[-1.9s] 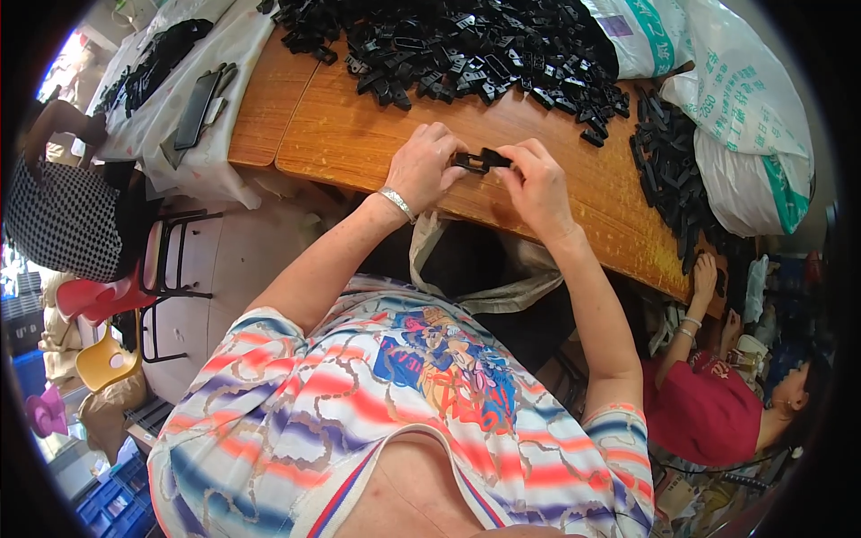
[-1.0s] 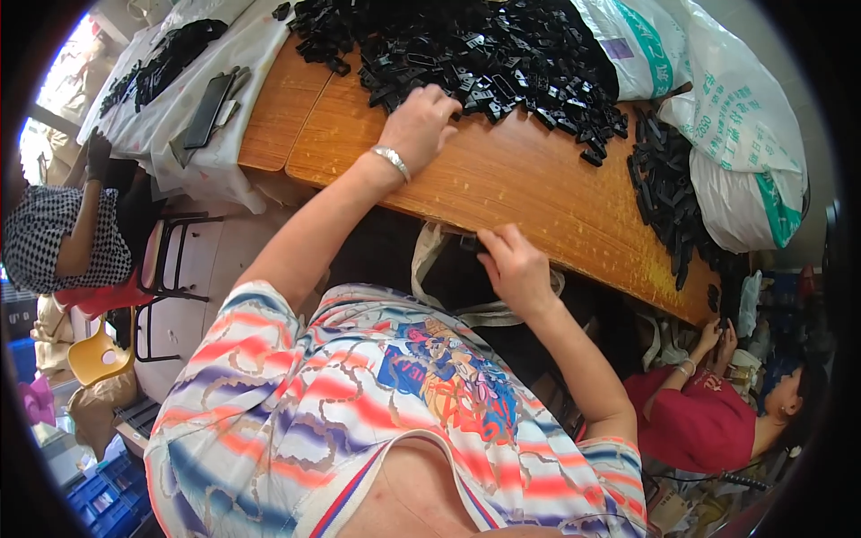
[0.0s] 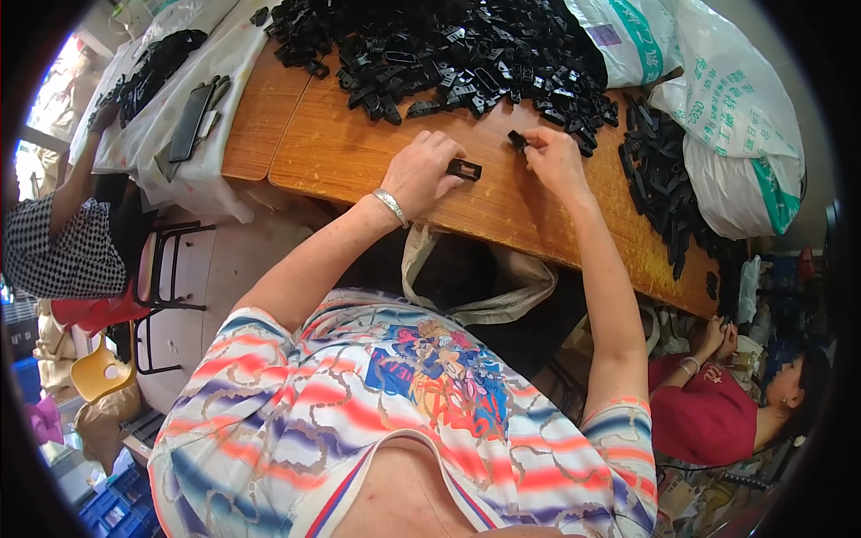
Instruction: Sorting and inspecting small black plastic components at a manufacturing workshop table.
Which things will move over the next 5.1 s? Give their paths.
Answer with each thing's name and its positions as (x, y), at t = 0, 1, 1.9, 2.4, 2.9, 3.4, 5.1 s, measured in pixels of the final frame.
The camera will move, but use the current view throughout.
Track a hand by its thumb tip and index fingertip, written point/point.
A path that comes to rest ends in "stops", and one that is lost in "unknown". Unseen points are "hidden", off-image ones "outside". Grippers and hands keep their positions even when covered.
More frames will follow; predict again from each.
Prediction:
black plastic insert: (518, 140) (471, 168) hidden hidden hidden hidden hidden
black plastic frame piece: hidden hidden hidden (479, 170) (501, 190) (493, 181) hidden
black plastic insert: hidden (580, 148) (580, 148) (576, 148) (540, 177) (510, 185) hidden
left hand: (457, 179)/(457, 160) (454, 175)/(451, 159) (419, 108)/(428, 104) (473, 165)/(471, 157) (481, 183)/(499, 171) (484, 184)/(489, 170) (461, 116)/(468, 111)
right hand: (527, 147)/(522, 139) (475, 177)/(471, 158) (498, 241)/(500, 231) (571, 152)/(573, 134) (535, 184)/(543, 173) (503, 192)/(505, 175) (494, 236)/(498, 231)

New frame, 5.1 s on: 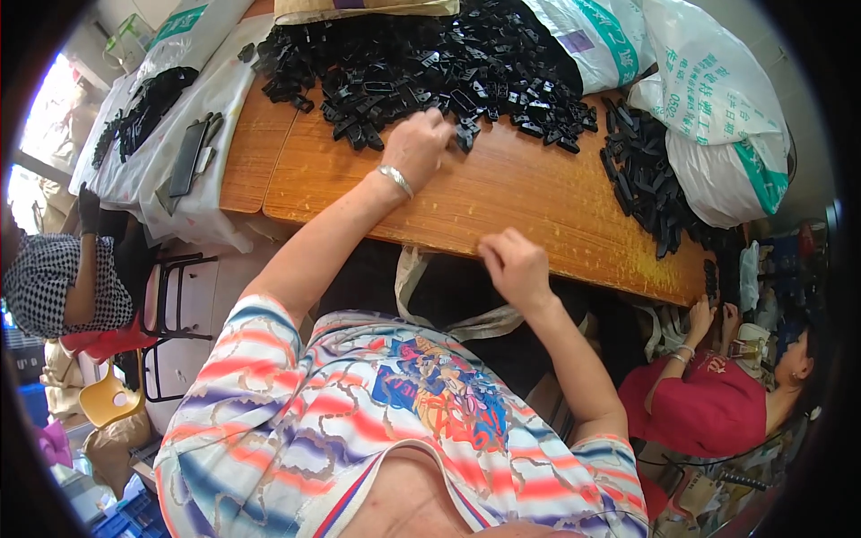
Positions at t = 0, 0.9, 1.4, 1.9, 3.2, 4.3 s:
black plastic insert: hidden (505, 150) (463, 195) hidden hidden hidden
black plastic insert: hidden hidden hidden hidden (522, 151) (461, 214)
left hand: (441, 137)/(447, 132) (442, 203)/(444, 182) (443, 202)/(444, 186) (443, 204)/(446, 189) (444, 204)/(443, 188) (437, 202)/(447, 194)
right hand: (482, 251)/(485, 246) (508, 157)/(509, 147) (471, 200)/(464, 185) (469, 213)/(460, 193) (520, 158)/(521, 144) (468, 224)/(463, 204)

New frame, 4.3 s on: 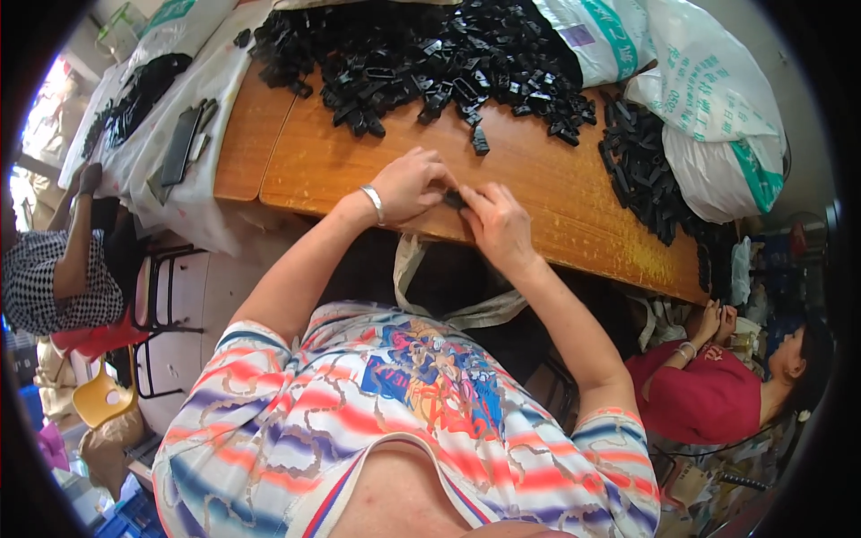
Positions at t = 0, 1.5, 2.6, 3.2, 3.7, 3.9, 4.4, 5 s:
black plastic frame piece: (479, 140) (484, 200) (474, 189) hidden hidden hidden hidden hidden
black plastic insert: hidden (545, 166) (479, 191) hidden hidden hidden hidden hidden
black plastic frame piece: hidden hidden hidden hidden (487, 141) (475, 148) (480, 171) (474, 169)
black plastic insert: hidden hidden hidden hidden hidden (546, 137) (515, 185) (494, 168)
left hand: (437, 190)/(447, 181) (461, 186)/(487, 179) (467, 181)/(459, 175) (469, 131)/(474, 116) (478, 154)/(477, 146) (473, 163)/(469, 158) (466, 175)/(473, 153) (464, 173)/(466, 159)
right hand: (468, 212)/(464, 191) (543, 170)/(550, 159) (484, 199)/(481, 175) (469, 279)/(472, 261) (558, 133)/(549, 123) (549, 136)/(550, 130) (531, 172)/(534, 166) (496, 176)/(498, 161)

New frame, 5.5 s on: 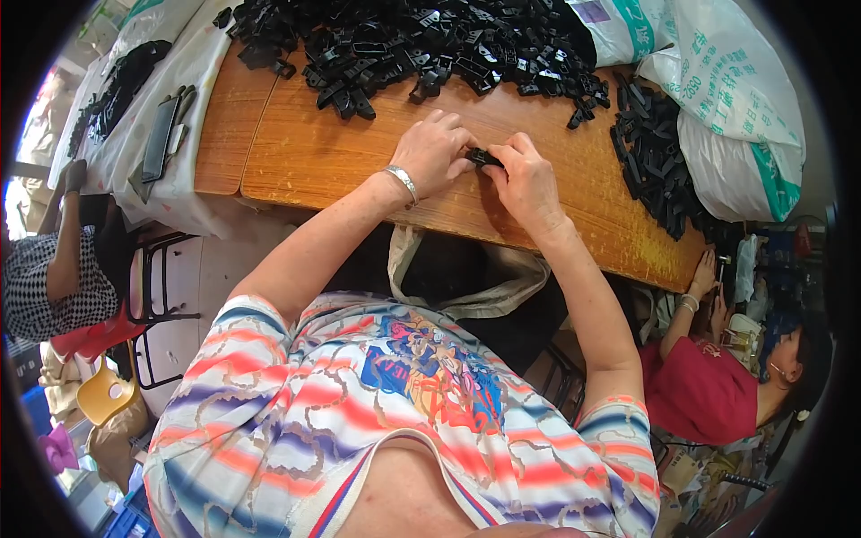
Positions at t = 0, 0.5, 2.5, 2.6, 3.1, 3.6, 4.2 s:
black plastic frame piece: (478, 156) (469, 207) hidden hidden hidden hidden hidden
left hand: (465, 159)/(466, 145) (444, 127)/(445, 101) (460, 154)/(464, 138) (460, 155)/(464, 138) (460, 152)/(464, 138) (460, 92)/(473, 70) (464, 128)/(467, 118)
right hand: (488, 167)/(490, 155) (480, 217)/(481, 195) (502, 157)/(506, 141) (489, 162)/(491, 145) (482, 170)/(480, 145) (469, 268)/(469, 247) (573, 127)/(572, 110)

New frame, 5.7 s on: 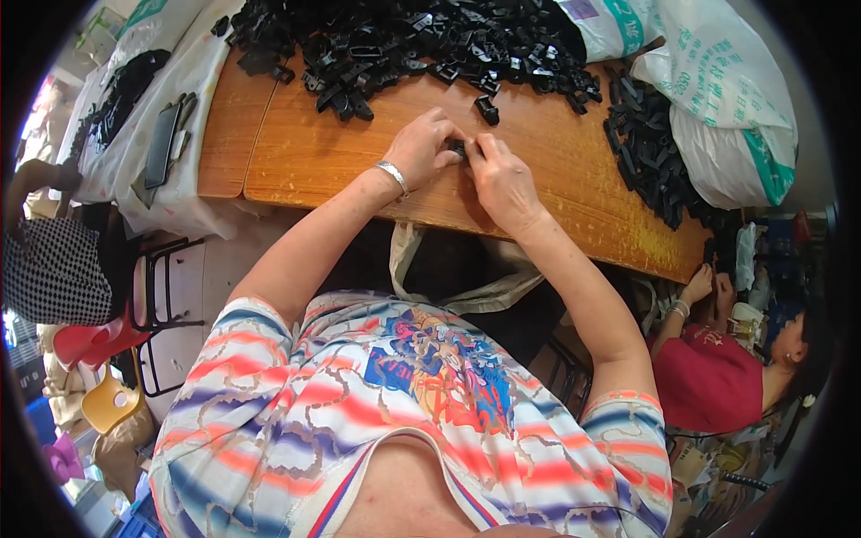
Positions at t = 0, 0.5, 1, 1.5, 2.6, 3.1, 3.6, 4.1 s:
black plastic frame piece: (487, 110) (487, 110) (486, 124) (476, 135) hidden hidden hidden hidden
black plastic insert: hidden hidden (570, 105) (501, 131) hidden hidden hidden hidden
black plastic frame piece: hidden hidden hidden hidden hidden (494, 120) (472, 141) (474, 140)
black plastic insert: hidden hidden hidden hidden hidden (538, 80) (509, 137) (512, 147)
left hand: (453, 153)/(456, 137) (471, 113)/(489, 100) (474, 140)/(475, 131) (466, 142)/(467, 120) (442, 76)/(451, 73) (481, 121)/(489, 107) (462, 149)/(471, 125) (459, 146)/(460, 129)
right hand: (477, 162)/(470, 142) (471, 254)/(470, 237) (567, 110)/(578, 100) (506, 141)/(505, 124) (463, 269)/(459, 247) (541, 84)/(533, 73) (512, 119)/(519, 125) (514, 154)/(516, 138)

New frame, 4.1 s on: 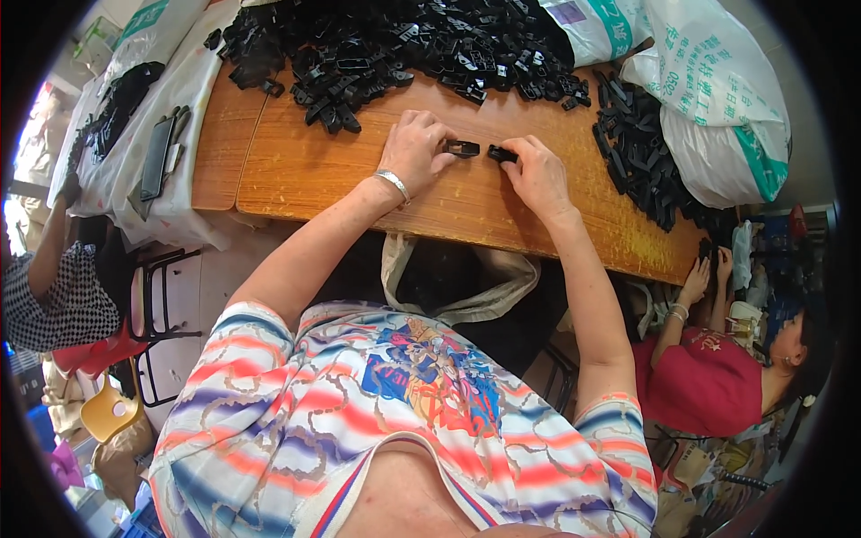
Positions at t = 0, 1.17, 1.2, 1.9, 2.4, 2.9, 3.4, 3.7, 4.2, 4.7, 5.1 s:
black plastic frame piece: (463, 148) (448, 260) (445, 262) hidden hidden hidden hidden hidden hidden hidden hidden
black plastic frame piece: hidden hidden hidden hidden (452, 156) (446, 153) (450, 198) hidden hidden hidden hidden
black plastic insert: hidden hidden hidden hidden (513, 139) (458, 154) hidden hidden hidden hidden hidden
black plastic frame piece: hidden hidden hidden (472, 95) (472, 95) (472, 95) (472, 95) (469, 100) (465, 109) (467, 153) (465, 153)
black plastic insert: hidden hidden hidden hidden hidden hidden hidden hidden hidden (509, 116) (499, 148)
left hand: (448, 154)/(449, 137) (454, 102)/(467, 77) (453, 95)/(466, 73) (455, 137)/(456, 117) (436, 153)/(454, 140) (437, 157)/(436, 142) (432, 153)/(440, 138) (475, 104)/(483, 89) (466, 119)/(472, 96) (450, 161)/(457, 141) (449, 160)/(453, 138)
right hand: (504, 160)/(506, 145) (465, 267)/(464, 246) (460, 273)/(459, 252) (520, 94)/(527, 86) (512, 152)/(517, 137) (462, 161)/(458, 146) (461, 213)/(460, 192) (453, 279)/(454, 259) (514, 98)/(510, 83) (503, 120)/(510, 107) (516, 164)/(513, 149)

